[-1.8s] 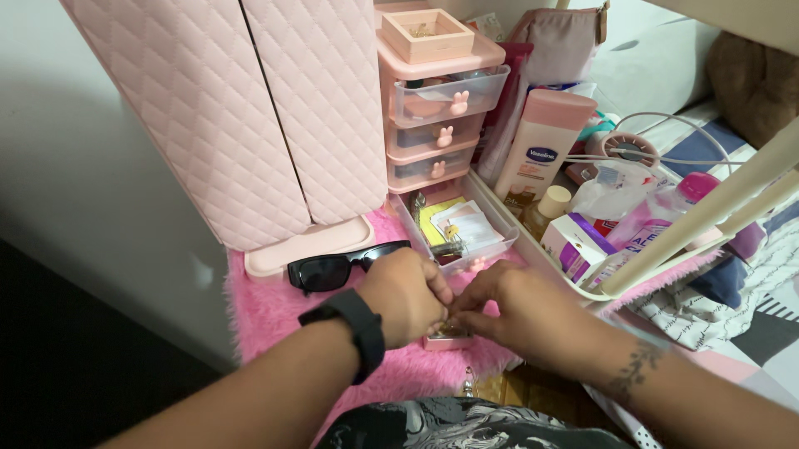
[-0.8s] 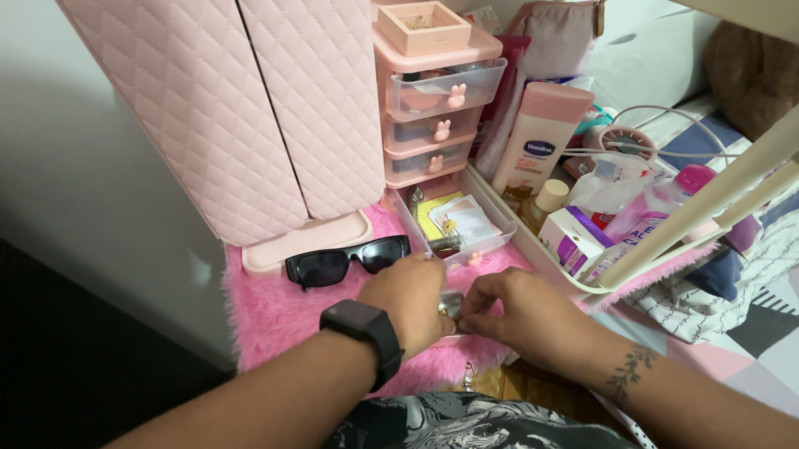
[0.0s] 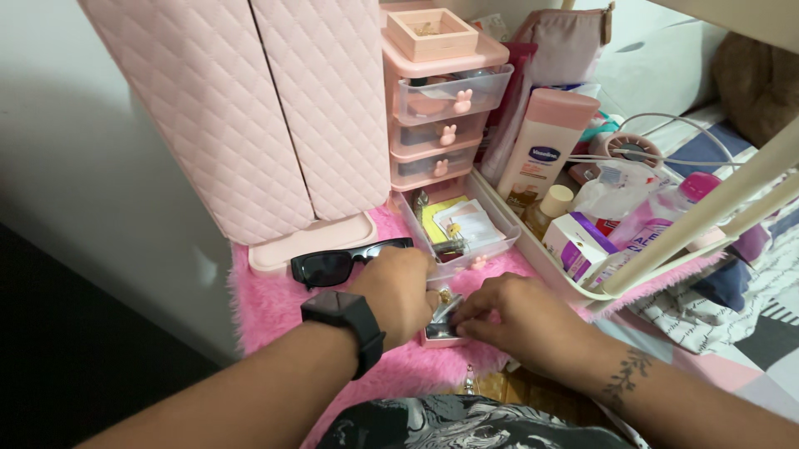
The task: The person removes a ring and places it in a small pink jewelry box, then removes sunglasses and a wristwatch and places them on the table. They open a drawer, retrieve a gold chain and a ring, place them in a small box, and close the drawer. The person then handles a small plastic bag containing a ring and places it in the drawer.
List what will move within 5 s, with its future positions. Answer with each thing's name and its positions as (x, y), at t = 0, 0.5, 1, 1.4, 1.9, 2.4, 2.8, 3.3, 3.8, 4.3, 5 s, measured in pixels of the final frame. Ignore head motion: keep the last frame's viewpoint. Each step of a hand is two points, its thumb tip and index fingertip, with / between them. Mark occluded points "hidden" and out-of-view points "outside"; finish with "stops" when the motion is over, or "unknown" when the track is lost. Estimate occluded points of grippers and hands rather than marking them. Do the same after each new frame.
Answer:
small clear packet of gold jewelry: (442, 301) (429, 269) (444, 316) (446, 314) (451, 313) (439, 322) stops
square pink box lid: hidden (379, 337) hidden hidden hidden hidden (375, 320) (323, 321) (316, 328) (302, 345) (302, 345)
small clear zip bag with red seal: hidden hidden hidden hidden hidden hidden hidden (375, 314) (391, 303) hidden hidden
left hand: (435, 296)/(431, 287) (416, 271)/(418, 260) (434, 322)/(434, 310) (438, 311)/(432, 306) (444, 310)/(428, 315) (419, 285)/(420, 282) (380, 343)/(368, 287) (334, 346)/(320, 300) (394, 297)/(385, 294) (430, 231)/(428, 231) (459, 186)/(462, 178)
right hand: (463, 333)/(451, 317) (457, 311)/(461, 303) (470, 318)/(462, 297) (459, 326)/(455, 310) (458, 324)/(447, 295) (462, 315)/(449, 279) (479, 283)/(472, 271) (471, 290)/(460, 279) (449, 294)/(440, 286) (455, 244)/(435, 256) (457, 276)/(457, 283)

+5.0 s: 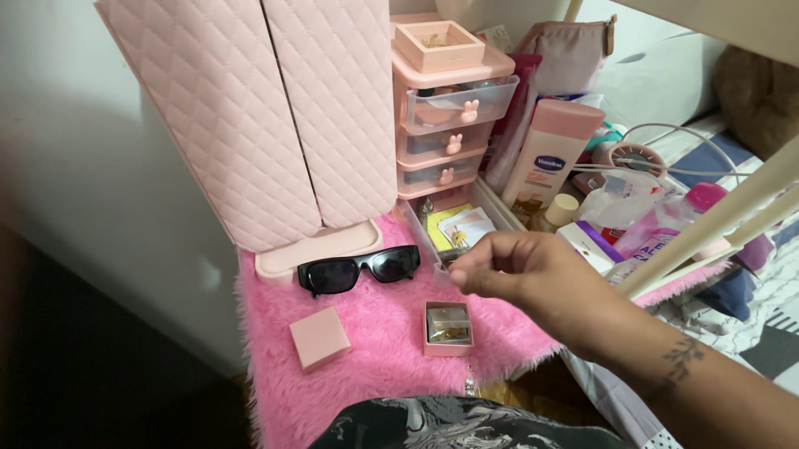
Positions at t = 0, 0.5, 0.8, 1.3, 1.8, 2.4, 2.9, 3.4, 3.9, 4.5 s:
small clear zip bag with red seal: hidden (456, 272) (432, 268) (427, 268) (422, 269) (428, 283) (453, 308) (452, 257) (439, 211) (479, 230)
left hand: (468, 189)/(470, 181) (458, 281)/(465, 279) (435, 274)/(430, 281) (531, 268)/(544, 226) (435, 225)/(437, 256) (431, 291)/(438, 290) (445, 313)/(442, 312) (447, 270)/(450, 267) (455, 240)/(462, 225) (464, 204)/(460, 209)
right hand: (463, 278)/(463, 285) (478, 245)/(450, 264) (448, 276)/(436, 293) (447, 303)/(435, 278) (478, 256)/(455, 261) (462, 315)/(458, 297) (458, 331)/(466, 323) (483, 267)/(467, 263) (470, 205)/(432, 211) (483, 203)/(469, 224)

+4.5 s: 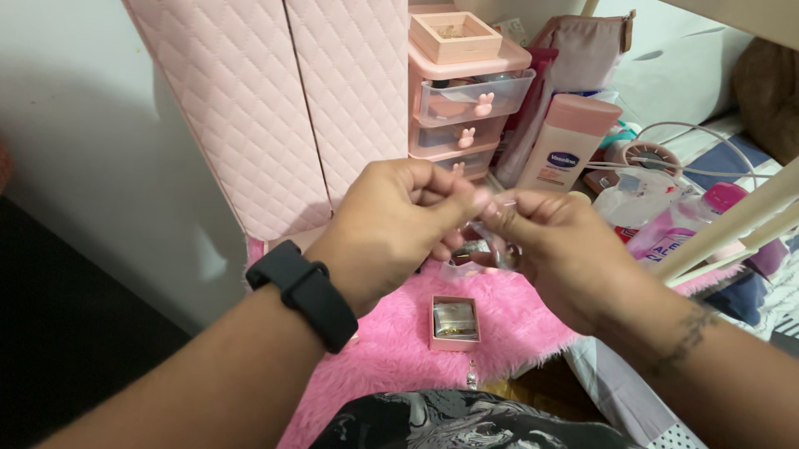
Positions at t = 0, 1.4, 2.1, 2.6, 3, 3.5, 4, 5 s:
small clear zip bag with red seal: (491, 228) (503, 246) (493, 241) (518, 247) (469, 209) (472, 210) (480, 221) (406, 294)
gold band ring: hidden (521, 274) (492, 268) (533, 269) (481, 208) (477, 218) hidden hidden
small gold hoop earrings: hidden hidden hidden (530, 268) (480, 208) (476, 217) hidden hidden
left hand: (476, 201)/(471, 206) (477, 240)/(475, 235) (477, 221)/(475, 217) (483, 230)/(477, 251) (442, 211)/(460, 226) (441, 218)/(458, 215) (454, 228)/(466, 234) (387, 308)/(384, 313)
right hand: (494, 201)/(480, 222) (490, 229)/(494, 244) (510, 210)/(497, 218) (507, 201)/(485, 226) (516, 194)/(495, 219) (501, 213)/(491, 229) (494, 229)/(487, 234) (436, 269)/(426, 242)

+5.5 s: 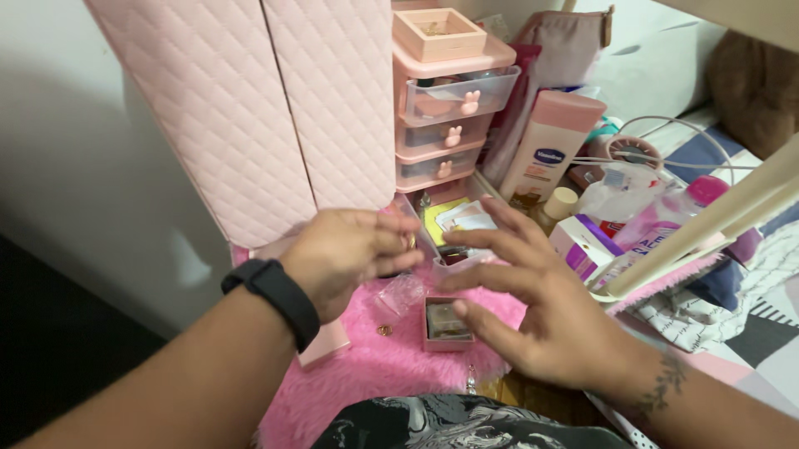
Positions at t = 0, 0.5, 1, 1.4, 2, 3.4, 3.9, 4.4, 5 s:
gold band ring: (411, 242) (436, 224) (468, 200) (490, 189) (487, 177) (418, 196) (448, 221) (458, 216) (462, 231)
left hand: (403, 236)/(413, 232) (429, 204)/(435, 195) (467, 212)/(474, 173) (482, 211)/(472, 138) (486, 204)/(478, 104) (474, 331)/(508, 231) (357, 111)/(438, 120) (334, 118)/(460, 105) (357, 109)/(487, 108)
right hand: (460, 313)/(443, 291) (467, 333)/(440, 302) (498, 205)/(465, 207) (504, 182)/(489, 189) (507, 176)/(489, 183) (514, 204)/(482, 212) (478, 226)/(457, 243) (478, 223)/(456, 232) (474, 234)/(447, 242)

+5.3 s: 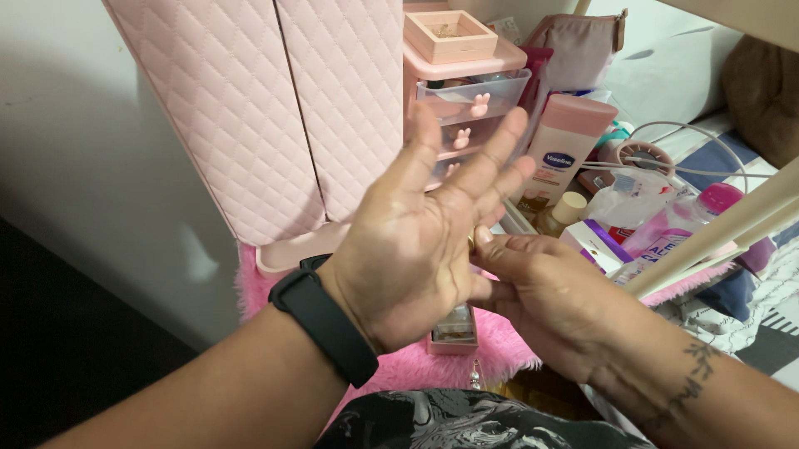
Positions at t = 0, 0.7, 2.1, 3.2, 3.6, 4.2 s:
small clear zip bag with red seal: hidden hidden (407, 299) (421, 267) (459, 253) (457, 252)
gold band ring: (473, 243) (471, 208) hidden hidden hidden hidden
left hand: (399, 111)/(523, 125) (357, 95)/(489, 108) (442, 218)/(449, 233) (409, 280)/(400, 287) (446, 247)/(448, 260) (439, 251)/(434, 259)
right hand: (480, 241)/(450, 245) (490, 210)/(463, 227) (499, 229)/(480, 244) (461, 286)/(463, 264) (447, 283)/(453, 217) (455, 282)/(453, 238)

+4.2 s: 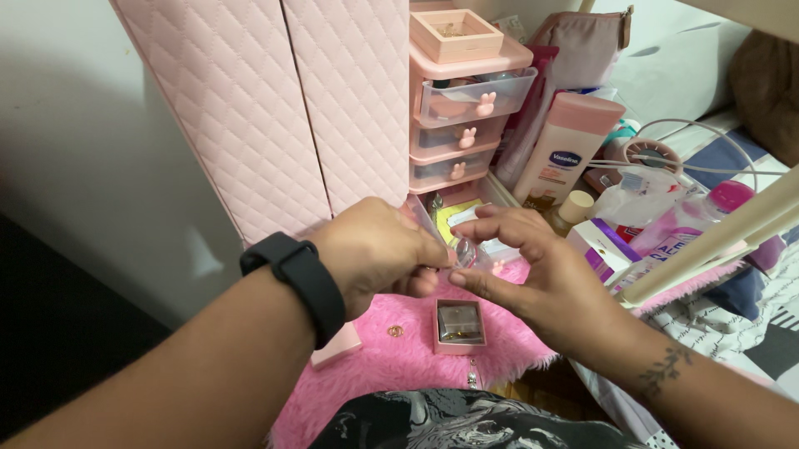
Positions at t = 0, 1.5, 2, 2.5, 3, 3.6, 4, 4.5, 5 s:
small clear zip bag with red seal: (462, 253) (473, 248) (472, 247) (497, 239) (525, 230) (535, 218) (516, 220) (515, 227) (492, 225)
gold band ring: hidden hidden hidden hidden hidden (526, 257) (519, 253) (510, 249) (501, 244)
small gold hoop earrings: (395, 331) hidden (453, 234) (518, 246) (494, 220) (465, 207) (527, 190) (515, 223) (505, 249)
left hand: (444, 251)/(439, 259) (383, 333)/(385, 336) (434, 218)/(438, 234) (500, 210)/(512, 239) (471, 186)/(512, 224) (440, 179)/(474, 204) (509, 182)/(513, 194) (513, 221)/(490, 248) (447, 197)/(454, 210)
right hand: (460, 283)/(458, 239) (469, 272)/(465, 237) (468, 269)/(460, 231) (486, 269)/(469, 224) (517, 252)/(502, 207) (546, 226)/(525, 185) (511, 242)/(503, 204) (503, 248)/(498, 208) (575, 172)/(476, 243)

